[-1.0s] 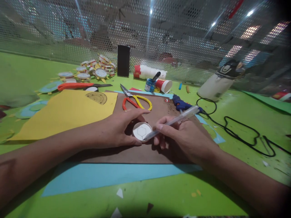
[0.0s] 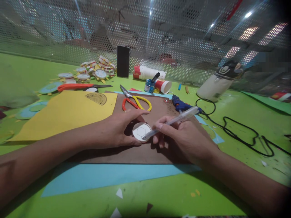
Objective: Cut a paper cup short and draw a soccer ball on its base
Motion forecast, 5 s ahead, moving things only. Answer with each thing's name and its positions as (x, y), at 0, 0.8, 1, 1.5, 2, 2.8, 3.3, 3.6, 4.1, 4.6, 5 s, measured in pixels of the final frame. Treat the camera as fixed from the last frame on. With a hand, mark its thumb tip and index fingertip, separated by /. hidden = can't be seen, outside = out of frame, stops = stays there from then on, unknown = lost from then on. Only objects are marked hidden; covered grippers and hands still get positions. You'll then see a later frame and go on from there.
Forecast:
translucent gray pen: (170, 124) (171, 124) (171, 123) (174, 119) (176, 117) (175, 120) (175, 120) (175, 120) (174, 122) (172, 125) (172, 125)
left hand: (142, 142)/(150, 115) (142, 142)/(151, 115) (143, 143)/(151, 115) (144, 150)/(152, 118) (142, 140)/(152, 113) (134, 145)/(153, 115) (141, 146)/(153, 111) (135, 153)/(152, 115) (139, 148)/(149, 110) stops
right hand: (154, 123)/(156, 133) (152, 124)/(156, 134) (154, 123)/(157, 134) (158, 116)/(159, 124) (161, 117)/(162, 124) (158, 119)/(159, 126) (159, 118)/(159, 126) (158, 118)/(159, 126) (156, 121)/(159, 131) (153, 125)/(155, 135) (152, 125)/(155, 135)

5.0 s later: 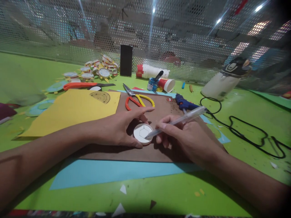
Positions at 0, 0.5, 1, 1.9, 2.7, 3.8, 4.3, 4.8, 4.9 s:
left hand: (142, 146)/(155, 109) (142, 146)/(154, 110) (142, 145)/(154, 111) (142, 146)/(154, 112) (142, 146)/(154, 112) (142, 146)/(154, 112) (142, 147)/(155, 113) (148, 151)/(153, 109) (147, 150)/(152, 109)
right hand: (156, 123)/(158, 133) (156, 124)/(160, 135) (156, 122)/(159, 133) (156, 124)/(159, 134) (156, 123)/(159, 132) (156, 126)/(160, 136) (160, 119)/(161, 126) (161, 116)/(163, 124) (162, 115)/(163, 124)

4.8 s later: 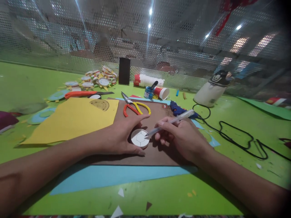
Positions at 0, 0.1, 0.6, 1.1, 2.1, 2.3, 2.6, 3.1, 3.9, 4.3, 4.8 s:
left hand: (145, 155)/(149, 116) (144, 154)/(148, 116) (142, 154)/(149, 115) (139, 146)/(151, 117) stops
right hand: (156, 122)/(158, 129) (156, 122)/(158, 129) (156, 124)/(158, 131) (155, 126)/(157, 133) (154, 126)/(154, 135) (153, 126)/(155, 135) (153, 127)/(155, 135) (153, 126)/(155, 136) (153, 126)/(156, 136) (153, 125)/(154, 136) (152, 128)/(155, 137)

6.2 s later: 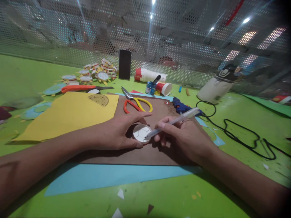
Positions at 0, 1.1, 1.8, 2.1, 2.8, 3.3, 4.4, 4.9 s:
translucent gray pen: (172, 124) (176, 122) (175, 126) (174, 126) (174, 127) (173, 127) (187, 115) (178, 123)
left hand: (142, 144)/(152, 115) (144, 141)/(155, 112) (142, 146)/(159, 117) (142, 145)/(159, 117) (141, 144)/(158, 118) (141, 144)/(159, 117) (142, 144)/(160, 116) (141, 147)/(159, 119)
right hand: (156, 123)/(158, 133) (160, 121)/(161, 127) (157, 127)/(159, 135) (157, 127)/(159, 134) (156, 127)/(159, 137) (156, 129)/(158, 139) (168, 114)/(161, 118) (160, 121)/(155, 120)

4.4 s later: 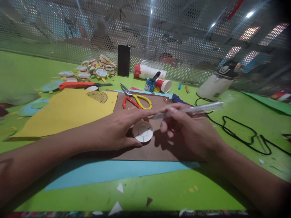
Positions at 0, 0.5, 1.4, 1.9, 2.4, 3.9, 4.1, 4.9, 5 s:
short white paper cup base with soccer ball drawing: (143, 131) (144, 134) (148, 122) (148, 126) (150, 120) (142, 128) (142, 128) (142, 130) (142, 131)
translucent gray pen: (186, 111) (177, 119) (183, 118) (184, 117) (186, 117) hidden (179, 114) (175, 116) (175, 116)
left hand: (141, 140)/(159, 112) (140, 143)/(159, 115) (148, 138)/(151, 108) (150, 138)/(154, 112) (148, 132)/(151, 112) (141, 137)/(146, 121) (141, 138)/(147, 122) (140, 140)/(149, 124) (141, 140)/(150, 123)
right hand: (167, 110)/(160, 114) (159, 118)/(154, 116) (157, 121)/(156, 118) (161, 116)/(158, 116) (160, 119)/(159, 117) unknown

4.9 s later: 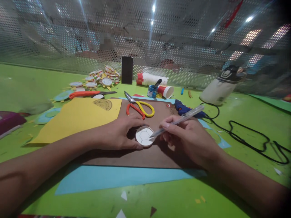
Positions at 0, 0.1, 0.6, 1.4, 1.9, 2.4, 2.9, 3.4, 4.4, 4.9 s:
translucent gray pen: (177, 122) (177, 123) (176, 123) (174, 125) (174, 126) stops
left hand: (144, 147)/(152, 130) (144, 147)/(152, 129) (147, 153)/(151, 124) (146, 149)/(154, 120) (146, 149)/(154, 121) stops
right hand: (160, 123)/(163, 132) (160, 124)/(163, 133) (159, 125)/(161, 134) (157, 128)/(160, 135) (156, 128)/(159, 136) (156, 129)/(160, 137) (157, 127)/(159, 136) (156, 127)/(159, 137) (156, 128)/(159, 138) (156, 130)/(161, 140)

